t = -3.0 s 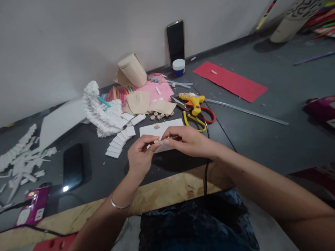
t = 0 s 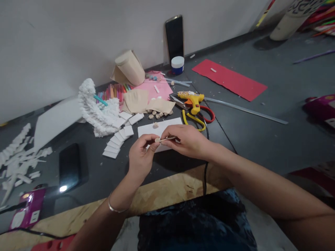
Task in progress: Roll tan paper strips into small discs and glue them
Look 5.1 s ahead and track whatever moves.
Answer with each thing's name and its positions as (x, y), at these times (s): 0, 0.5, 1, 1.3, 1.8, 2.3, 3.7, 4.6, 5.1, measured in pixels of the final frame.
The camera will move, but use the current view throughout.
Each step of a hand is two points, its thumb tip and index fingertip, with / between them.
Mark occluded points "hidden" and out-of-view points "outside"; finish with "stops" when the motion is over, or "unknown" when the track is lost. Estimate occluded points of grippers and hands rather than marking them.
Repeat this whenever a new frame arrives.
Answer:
rolled tan paper disc: (158, 140) (159, 140) (160, 143) (161, 146) (160, 146) (161, 143) (159, 146) (161, 146) (161, 141)
left hand: (160, 141)/(158, 139) (159, 141)/(160, 139) (161, 145)/(164, 139) (165, 148)/(166, 144) (164, 149)/(165, 144) (166, 146)/(165, 139) (157, 147)/(159, 143) (164, 149)/(163, 142) (161, 143)/(163, 138)
right hand: (162, 143)/(163, 142) (161, 141)/(163, 141) (161, 142)/(167, 144) (163, 146)/(167, 147) (161, 146)/(169, 150) (161, 143)/(168, 147) (162, 145)/(168, 143) (161, 147)/(160, 150) (164, 139)/(163, 143)

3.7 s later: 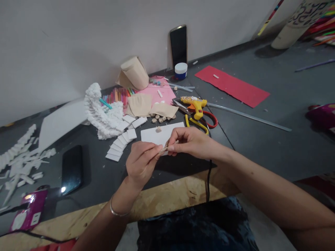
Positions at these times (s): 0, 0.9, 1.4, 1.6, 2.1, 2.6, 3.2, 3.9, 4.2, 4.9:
rolled tan paper disc: (164, 150) (165, 150) (165, 145) (163, 145) (165, 149) (166, 150) (165, 151) (164, 141) (162, 145) (165, 144)
left hand: (161, 151)/(164, 147) (168, 153)/(167, 146) (165, 147)/(167, 142) (164, 146)/(165, 143) (166, 149)/(167, 146) (165, 149)/(169, 144) (167, 150)/(167, 147) (162, 149)/(161, 137) (164, 146)/(161, 143) (162, 147)/(165, 145)
right hand: (167, 150)/(172, 148) (166, 152)/(164, 154) (168, 143)/(167, 147) (166, 145)/(167, 148) (166, 149)/(166, 153) (164, 149)/(169, 151) (166, 150)/(168, 153) (166, 143)/(163, 144) (166, 147)/(163, 144) (164, 144)/(165, 148)

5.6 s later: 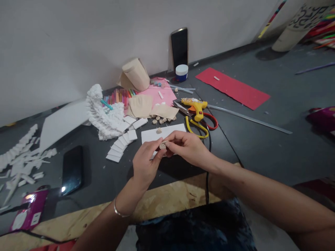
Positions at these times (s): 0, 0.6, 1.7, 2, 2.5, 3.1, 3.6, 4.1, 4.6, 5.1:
rolled tan paper disc: (163, 146) (160, 144) (161, 144) (161, 145) (159, 140) (151, 139) (148, 142) (143, 138) (149, 138) (149, 140)
yellow hot glue gun: (197, 106) (197, 106) (197, 106) (197, 106) (197, 106) (195, 105) (207, 97) (182, 118) (184, 131) (181, 137)
left hand: (165, 150)/(164, 140) (162, 148)/(163, 139) (163, 147)/(163, 140) (164, 145)/(165, 141) (161, 142)/(160, 139) (152, 142)/(153, 139) (149, 145)/(152, 142) (143, 140)/(146, 137) (149, 141)/(150, 137) (150, 142)/(151, 138)
right hand: (164, 145)/(164, 146) (164, 142)/(164, 145) (166, 144)/(165, 147) (165, 143)/(166, 145) (177, 124)/(173, 126) (189, 107)/(200, 112) (201, 106)/(200, 106) (177, 133)/(175, 133) (175, 142)/(173, 139) (172, 145)/(177, 145)

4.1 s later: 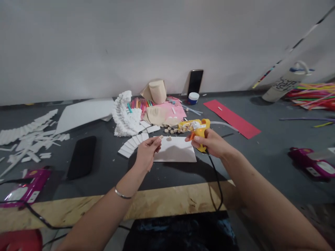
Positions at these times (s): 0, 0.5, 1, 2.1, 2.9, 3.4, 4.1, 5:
yellow hot glue gun: (198, 128) (195, 139) (191, 143) (193, 143) (191, 146) (195, 143) (194, 144) (199, 137)
right hand: (192, 138)/(188, 139) (186, 147)/(183, 145) (183, 149)/(186, 151) (184, 149)/(191, 150) (185, 151)/(191, 153) (187, 150)/(190, 149) (187, 149)/(191, 150) (187, 145)/(188, 141)

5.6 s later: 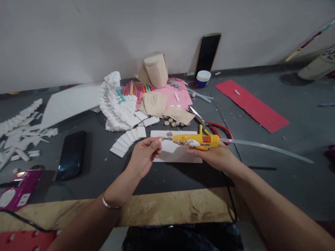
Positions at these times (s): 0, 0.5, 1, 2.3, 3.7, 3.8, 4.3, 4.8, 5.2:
rolled tan paper disc: (160, 140) (162, 139) (163, 139) (167, 143) (164, 153) (164, 154) (166, 154) stops
yellow hot glue gun: (199, 141) (223, 116) (230, 115) (233, 117) stops
left hand: (162, 140)/(162, 141) (163, 141)/(162, 141) (166, 143)/(162, 141) (170, 148)/(165, 144) (174, 156)/(164, 153) (174, 157)/(164, 152) (174, 157)/(166, 155) (174, 158)/(168, 156) (175, 158)/(169, 157)
right hand: (186, 149)/(186, 144) (216, 116)/(206, 124) (232, 107)/(221, 115) (186, 149)/(175, 130) (203, 131)/(207, 146) (205, 129)/(209, 144) (201, 128)/(199, 127) (203, 128)/(201, 122) (202, 128)/(200, 122)

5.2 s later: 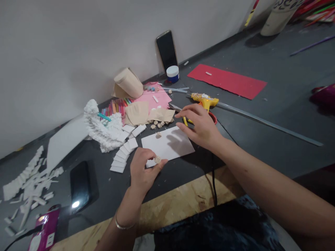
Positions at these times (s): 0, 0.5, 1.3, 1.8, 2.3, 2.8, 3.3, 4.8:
rolled tan paper disc: (157, 159) (157, 158) (161, 154) (162, 154) (162, 156) (163, 156) (163, 155) (149, 137)
left hand: (165, 159)/(158, 160) (164, 158)/(157, 159) (165, 158)/(161, 151) (164, 157)/(162, 151) (167, 158)/(165, 152) (166, 158)/(163, 154) (166, 157)/(160, 152) (151, 140)/(150, 137)
right hand: (179, 123)/(176, 118) (176, 130)/(176, 133) (163, 154)/(166, 157) (164, 153)/(166, 157) (164, 156)/(167, 160) (165, 156)/(167, 159) (162, 156)/(164, 159) (185, 119)/(180, 113)

